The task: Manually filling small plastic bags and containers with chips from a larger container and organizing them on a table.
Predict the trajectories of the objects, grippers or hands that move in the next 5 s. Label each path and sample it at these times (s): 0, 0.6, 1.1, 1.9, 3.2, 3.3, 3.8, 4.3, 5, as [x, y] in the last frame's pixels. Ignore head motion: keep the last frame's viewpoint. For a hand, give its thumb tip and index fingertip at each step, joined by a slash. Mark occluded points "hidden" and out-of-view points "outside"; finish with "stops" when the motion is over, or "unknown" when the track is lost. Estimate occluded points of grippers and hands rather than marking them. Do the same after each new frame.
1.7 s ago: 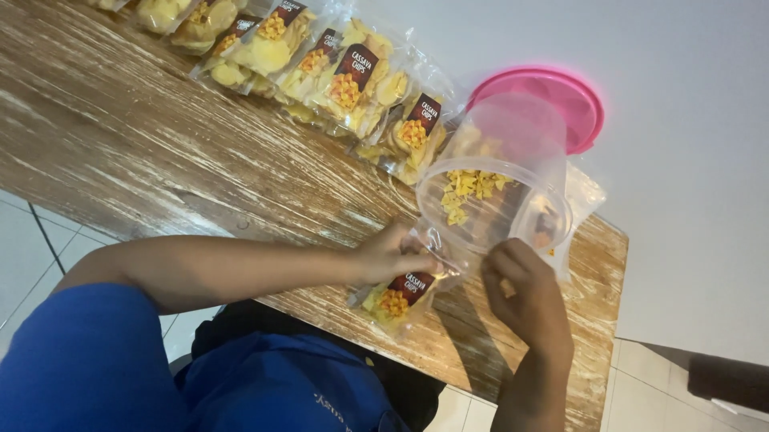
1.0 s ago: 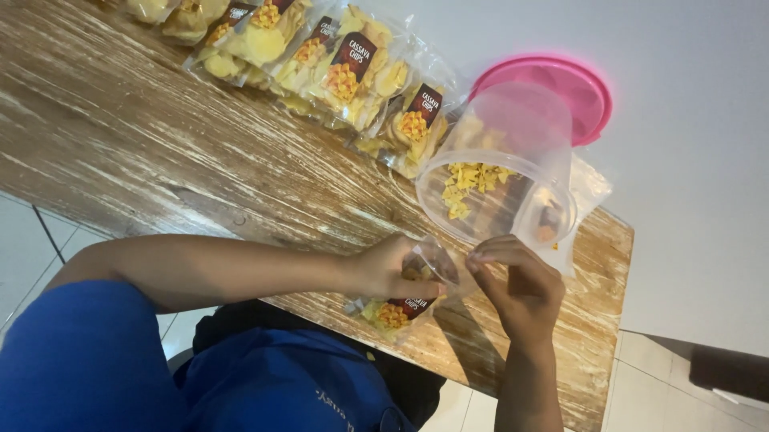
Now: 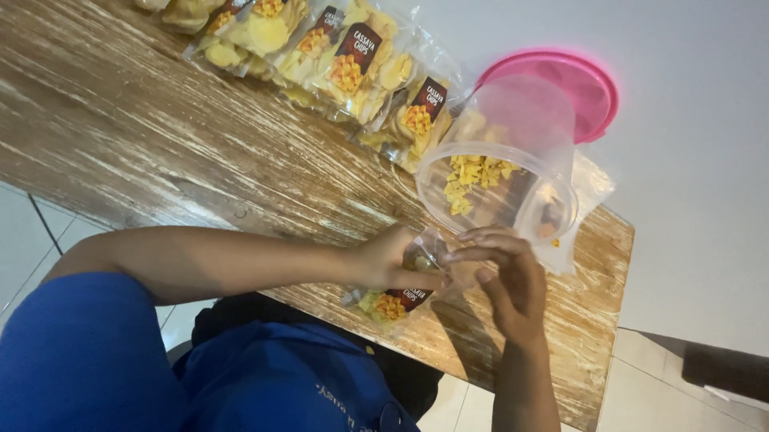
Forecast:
filled cassava chips bag: [402, 292] [406, 295] [402, 288] [403, 289] [397, 300] [397, 300] [398, 299] [397, 301] [392, 310]
left hand: [448, 289]/[441, 279] [449, 295]/[447, 286] [449, 264]/[450, 260] [448, 278]/[449, 269] [448, 301]/[434, 292] [444, 304]/[432, 293] [447, 305]/[432, 295] [439, 307]/[428, 295] [440, 313]/[406, 307]
right hand: [480, 270]/[477, 241] [468, 274]/[461, 240] [454, 271]/[456, 249] [453, 278]/[455, 276] [438, 281]/[438, 285] [437, 281]/[440, 284] [436, 280]/[439, 285] [430, 278]/[434, 286] [429, 278]/[431, 284]

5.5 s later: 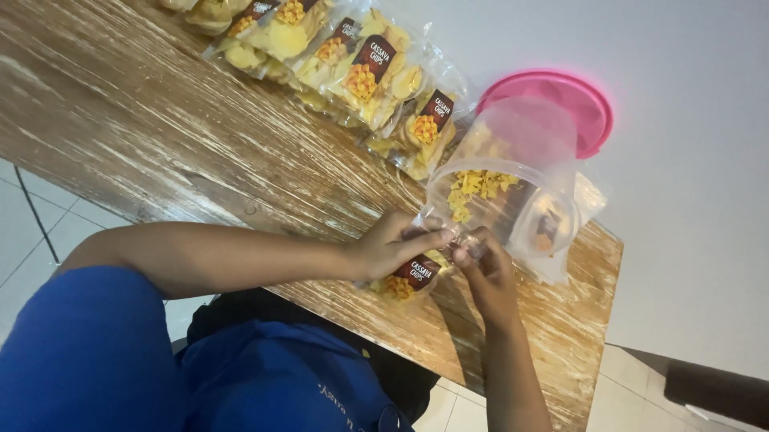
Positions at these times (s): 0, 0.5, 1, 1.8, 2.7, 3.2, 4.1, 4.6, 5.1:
filled cassava chips bag: [415, 269] [463, 256] [444, 244] [445, 245] [443, 256] [449, 252] [538, 217] [437, 85] [442, 102]
left hand: [458, 241]/[452, 258] [467, 291]/[460, 271] [455, 214]/[442, 225] [441, 212]/[448, 237] [444, 235]/[416, 255] [443, 237]/[417, 257] [418, 298]/[407, 285] [438, 312]/[410, 292] [438, 302]/[419, 289]
right hand: [449, 250]/[451, 250] [522, 242]/[515, 247] [473, 246]/[465, 259] [486, 241]/[465, 265] [476, 260]/[478, 255] [487, 242]/[465, 252] [600, 215]/[577, 235] [478, 53]/[468, 65] [472, 66]/[486, 94]

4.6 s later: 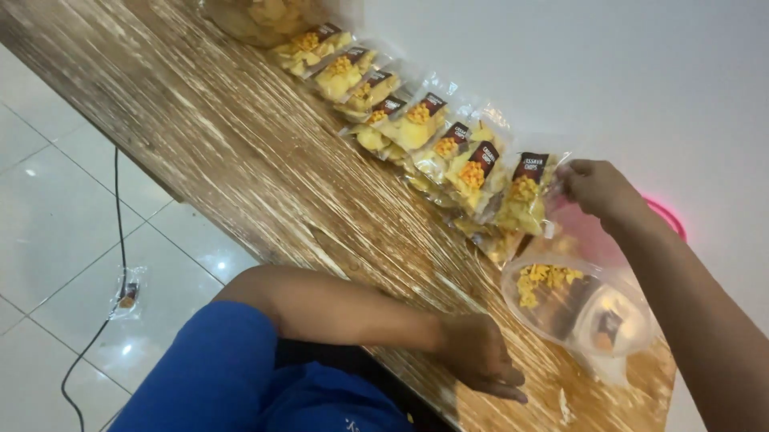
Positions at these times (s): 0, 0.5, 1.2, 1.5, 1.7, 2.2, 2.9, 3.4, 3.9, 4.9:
filled cassava chips bag: [526, 188] [528, 202] [517, 205] [521, 203] [521, 198] [484, 264] [484, 264] [484, 264] [487, 249] [550, 198]
empty clear labeled chips bag: [608, 326] [608, 326] [608, 326] [608, 326] [608, 326] [608, 326] [627, 339] [703, 383] [544, 417] [515, 395]
left hand: [524, 400]/[494, 374] [508, 386]/[490, 369] [514, 375]/[519, 367] [514, 375]/[504, 366] [513, 374]/[502, 363] [525, 377]/[511, 368] [525, 357]/[525, 352] [524, 372]/[521, 368] [549, 304]/[528, 303] [560, 227]/[567, 185]
right hand: [569, 171]/[555, 177] [561, 180]/[569, 203] [498, 243]/[520, 181] [509, 210]/[534, 176] [507, 201]/[527, 167] [760, 318]/outside [624, 349]/[630, 358] [711, 401]/[723, 405] [561, 430]/[561, 431] [534, 405]/[533, 399]

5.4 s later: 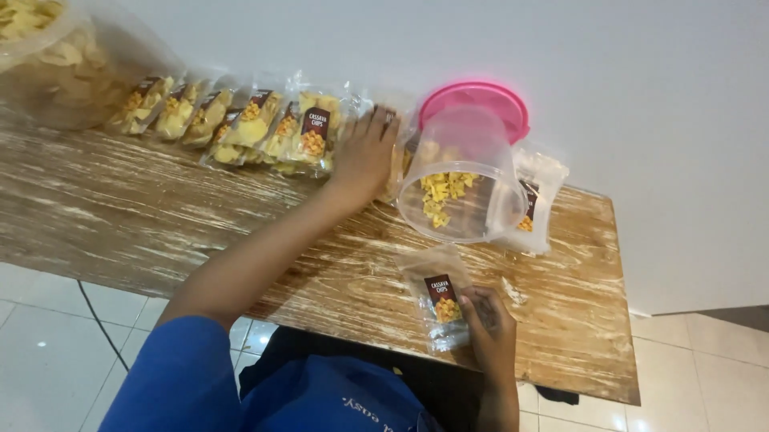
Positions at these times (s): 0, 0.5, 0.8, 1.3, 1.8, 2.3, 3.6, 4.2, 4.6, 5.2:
empty clear labeled chips bag: [442, 299] [440, 299] [441, 299] [462, 286] [416, 300] [405, 266] [400, 265] [396, 263] [413, 261] [421, 258]
left hand: [375, 175]/[398, 117] [401, 150]/[392, 111] [396, 149]/[385, 107] [440, 277]/[423, 299] [424, 262]/[418, 271] [430, 251]/[414, 261] [436, 256]/[439, 266] [435, 260]/[425, 267] [437, 257]/[432, 266] [451, 278]/[449, 239]
right hand: [463, 300]/[465, 296] [461, 300]/[462, 295] [460, 299]/[462, 294] [467, 304]/[471, 305] [419, 323]/[432, 286] [425, 263]/[419, 260] [430, 265]/[427, 269] [432, 262]/[427, 259] [438, 260]/[441, 252] [432, 263]/[425, 258]

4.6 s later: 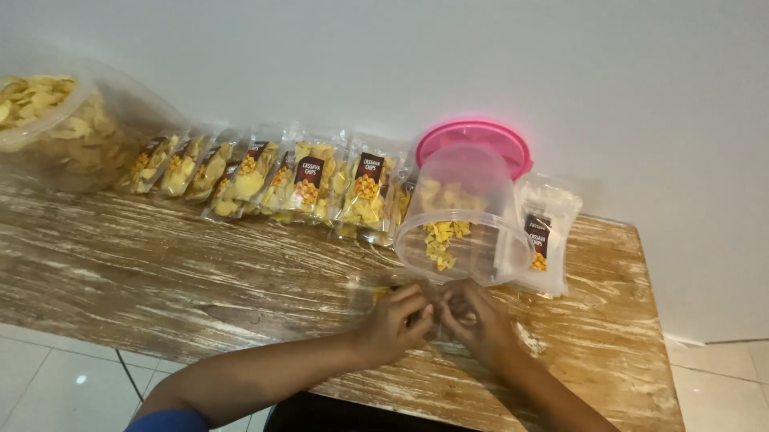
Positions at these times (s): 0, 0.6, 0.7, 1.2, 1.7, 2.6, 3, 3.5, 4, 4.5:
empty clear labeled chips bag: [415, 312] [422, 310] [421, 306] [424, 302] [417, 320] [423, 292] [418, 287] stops
left hand: [435, 313]/[431, 322] [450, 338]/[445, 295] [455, 341]/[445, 277] [446, 316]/[445, 279] [440, 333]/[425, 305] [437, 320]/[436, 294] [426, 313]/[419, 271] [437, 310]/[426, 262] [438, 314]/[426, 260] [437, 312]/[441, 273]
right hand: [440, 311]/[442, 303] [433, 315]/[426, 309] [432, 314]/[427, 306] [431, 321]/[438, 290] [490, 299]/[483, 304] [424, 223]/[423, 219] [440, 232]/[439, 228] [463, 269]/[458, 252] [454, 270]/[448, 263] [466, 275]/[439, 263]

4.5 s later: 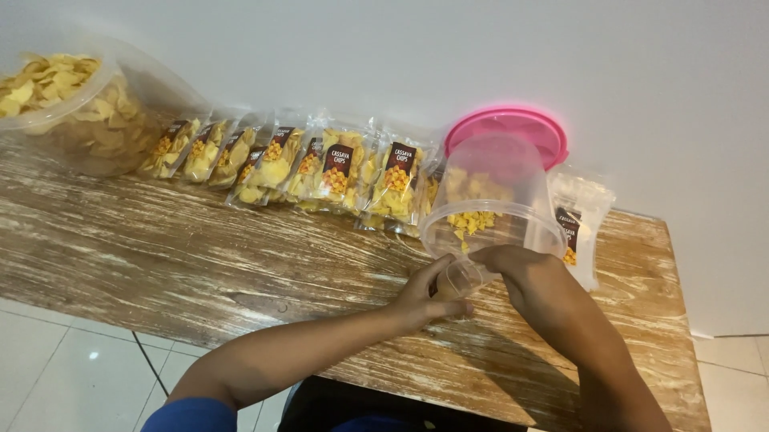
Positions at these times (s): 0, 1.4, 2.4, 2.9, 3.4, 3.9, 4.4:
empty clear labeled chips bag: [454, 281] [460, 307] [455, 286] [455, 285] [456, 286] [450, 281] [457, 285]
left hand: [474, 308]/[474, 268] [477, 336]/[471, 306] [474, 314]/[471, 280] [472, 315]/[469, 279] [472, 315]/[469, 279] [462, 307]/[460, 270] [476, 306]/[472, 280]
right hand: [504, 271]/[475, 259] [463, 246]/[456, 221] [455, 238]/[458, 211] [469, 238]/[459, 219] [478, 224]/[477, 217] [481, 234]/[475, 230] [518, 281]/[502, 264]

